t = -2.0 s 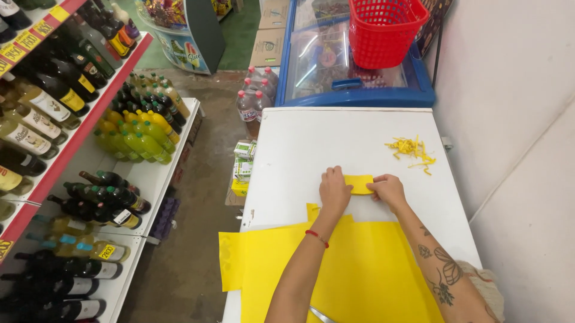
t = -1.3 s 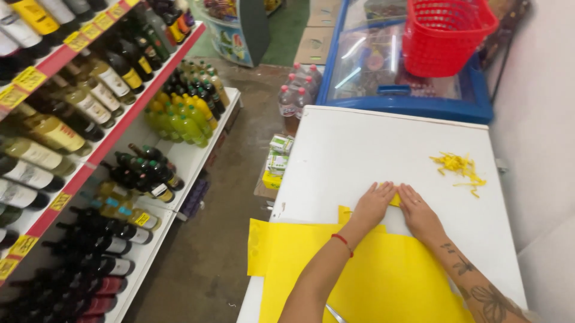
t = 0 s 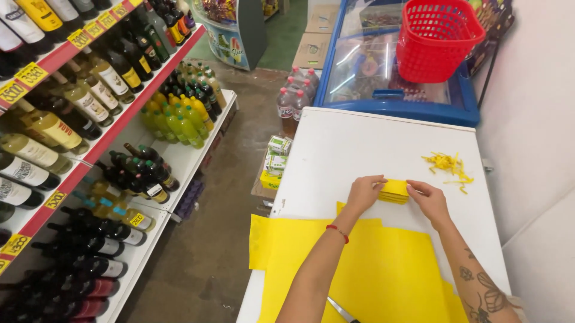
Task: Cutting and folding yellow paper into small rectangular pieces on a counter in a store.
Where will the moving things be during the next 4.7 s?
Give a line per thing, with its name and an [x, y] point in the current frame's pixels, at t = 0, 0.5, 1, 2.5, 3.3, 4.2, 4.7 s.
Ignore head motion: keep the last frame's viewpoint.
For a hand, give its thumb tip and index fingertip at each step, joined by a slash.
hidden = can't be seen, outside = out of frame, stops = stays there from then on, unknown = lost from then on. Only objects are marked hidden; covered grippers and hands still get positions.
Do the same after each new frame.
black-handled scissors: [346, 315] [346, 315] outside outside outside outside outside
large yellow paper sheet: [368, 274] [368, 274] [368, 274] [368, 274] [350, 316] outside outside
left hand: [382, 184]/[386, 180] [359, 207]/[360, 194] outside outside outside outside outside
right hand: [405, 187]/[408, 180] [426, 225]/[430, 218] outside outside outside outside outside

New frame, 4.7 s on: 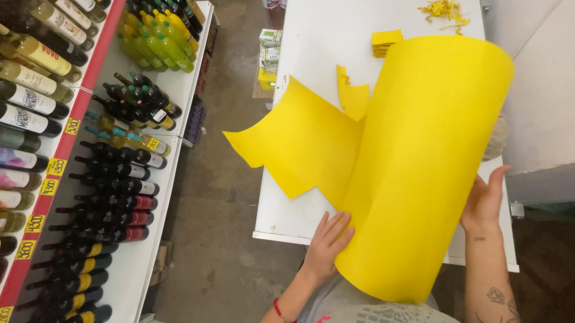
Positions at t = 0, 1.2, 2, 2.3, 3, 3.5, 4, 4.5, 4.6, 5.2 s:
large yellow paper sheet: [427, 166] [516, 179] [337, 148] [342, 158] [343, 159] [351, 153] [357, 157] [363, 153] [364, 153] [369, 153]
wide jagged yellow paper offcut: [305, 144] [312, 146] [287, 115] stops
left hand: [357, 250]/[354, 228] [361, 215]/[348, 193] [305, 142]/[327, 147] [322, 152]/[324, 155] [325, 155]/[320, 150] [337, 149]/[325, 151] [319, 120]/[322, 130] [322, 118]/[325, 129] [323, 115]/[327, 126] [316, 92]/[319, 94]
right hand: [504, 166]/[459, 158] outside/[564, 108] [334, 103]/[371, 96] [356, 131]/[380, 114] [366, 122]/[369, 118] [369, 100]/[368, 106] [374, 93]/[378, 98] [384, 72]/[386, 71] [387, 68]/[390, 77] [399, 66]/[397, 51]

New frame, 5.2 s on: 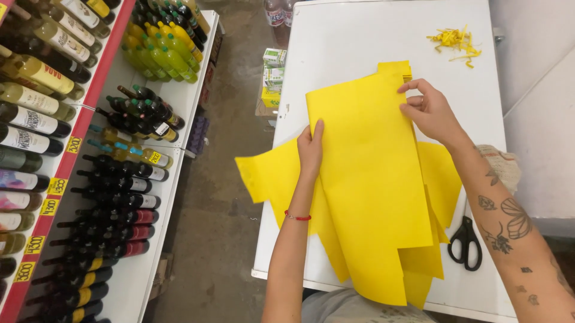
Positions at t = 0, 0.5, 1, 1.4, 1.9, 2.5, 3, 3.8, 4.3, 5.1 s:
large yellow paper sheet: [373, 184] [376, 186] [385, 182] [379, 172] [376, 167] [376, 153] [375, 150] [379, 143] [376, 156] [359, 179]
left hand: [319, 126]/[322, 126] [323, 142]/[329, 147] [322, 140]/[329, 146] [346, 158]/[343, 151] [349, 161]/[342, 156] [358, 179]/[352, 172] [361, 185]/[353, 179] [369, 206]/[359, 189] [360, 221]/[347, 200] [346, 221]/[340, 201]
right hand: [406, 108]/[404, 93] [386, 101]/[388, 91] [384, 87]/[384, 91] [393, 74]/[392, 85] [375, 98]/[380, 92] [411, 144]/[409, 142] [407, 156]/[408, 144] [420, 160]/[421, 145] [412, 173]/[412, 163] [380, 164]/[386, 146]

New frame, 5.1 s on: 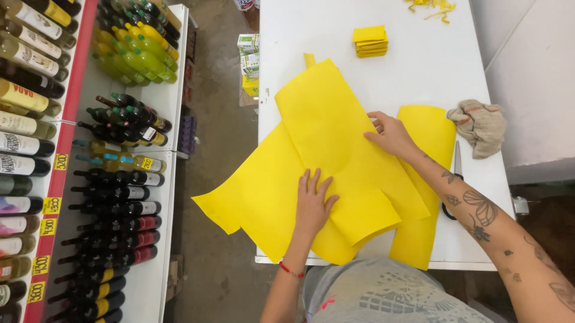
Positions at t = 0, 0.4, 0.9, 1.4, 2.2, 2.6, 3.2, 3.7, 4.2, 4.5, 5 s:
large yellow paper sheet: [346, 153] [344, 154] [339, 156] [340, 159] [348, 159] [344, 150] [340, 158] [341, 158] [337, 156] [337, 161] [339, 161]
left hand: [338, 196]/[330, 177] [336, 181]/[322, 168] [334, 174]/[319, 151] [334, 174]/[321, 149] [334, 176]/[323, 150] [334, 176]/[322, 149] [332, 176]/[320, 152] [332, 176]/[320, 151] [333, 179]/[321, 154] [341, 214]/[334, 189] [350, 238]/[357, 234]
right hand: [366, 134]/[369, 115] [358, 129]/[354, 110] [346, 131]/[348, 111] [342, 137]/[351, 116] [321, 91]/[340, 73] [319, 157]/[319, 136] [280, 136]/[277, 121] [303, 112]/[307, 88] [330, 149]/[341, 120] stops

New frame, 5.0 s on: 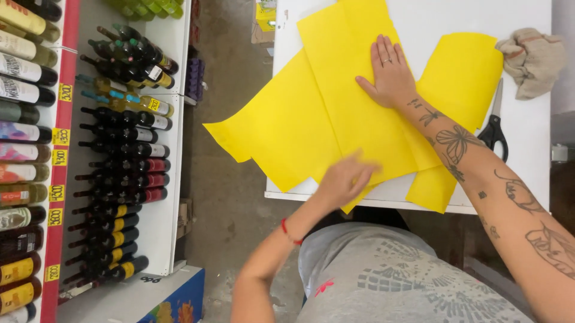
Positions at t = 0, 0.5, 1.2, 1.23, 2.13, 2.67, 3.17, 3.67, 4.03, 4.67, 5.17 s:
large yellow paper sheet: [364, 94] [373, 86] [371, 91] [370, 91] [320, 98] [311, 83] [348, 83] [291, 90] [295, 91] [366, 75] [383, 90]
L-shaped yellow paper offcut: [460, 90] [460, 90] [460, 90] [460, 90] [445, 98] [455, 108] [499, 89] [359, 106] [357, 95] [437, 111] [445, 146]
left hand: [370, 173]/[378, 170] [371, 153]/[347, 115] [367, 143]/[343, 108] [365, 138]/[343, 107] [302, 121]/[306, 108] [304, 110]/[314, 97] [321, 101]/[333, 92] [297, 109]/[306, 102] [302, 103]/[310, 99] [328, 88]/[331, 78] [340, 101]/[332, 72]
right hand: [357, 77]/[374, 43] [355, 118]/[364, 92] [419, 181]/[438, 170] [426, 173]/[443, 162] [434, 94]/[488, 81] [449, 85]/[497, 69] [505, 77]/[520, 38] [356, 84]/[376, 59] [350, 59]/[375, 18] [392, 43]/[401, 30] [414, 54]/[436, 32]

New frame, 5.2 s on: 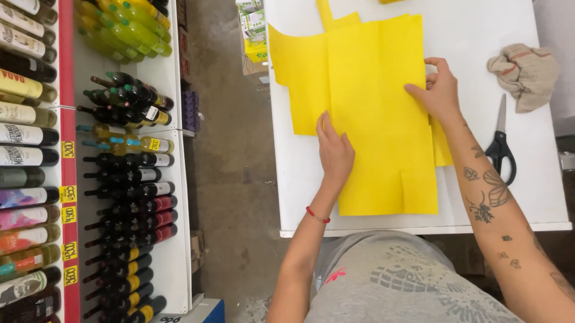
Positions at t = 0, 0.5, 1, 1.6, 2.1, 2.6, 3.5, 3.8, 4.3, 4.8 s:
large yellow paper sheet: [379, 117] [383, 122] [381, 132] stops
single small yellow paper rectangle: hidden hidden hidden hidden hidden hidden [345, 4] outside outside outside
left hand: [340, 139]/[328, 113] [352, 146]/[351, 127] [369, 200]/[350, 175] [366, 148]/[351, 125] stops
right hand: [406, 85]/[424, 63] [320, 123]/[315, 103] [305, 68]/[316, 35] [316, 30]/[314, 8] [329, 1]/[334, 3] [346, 16]/[346, 14] outside outside outside outside

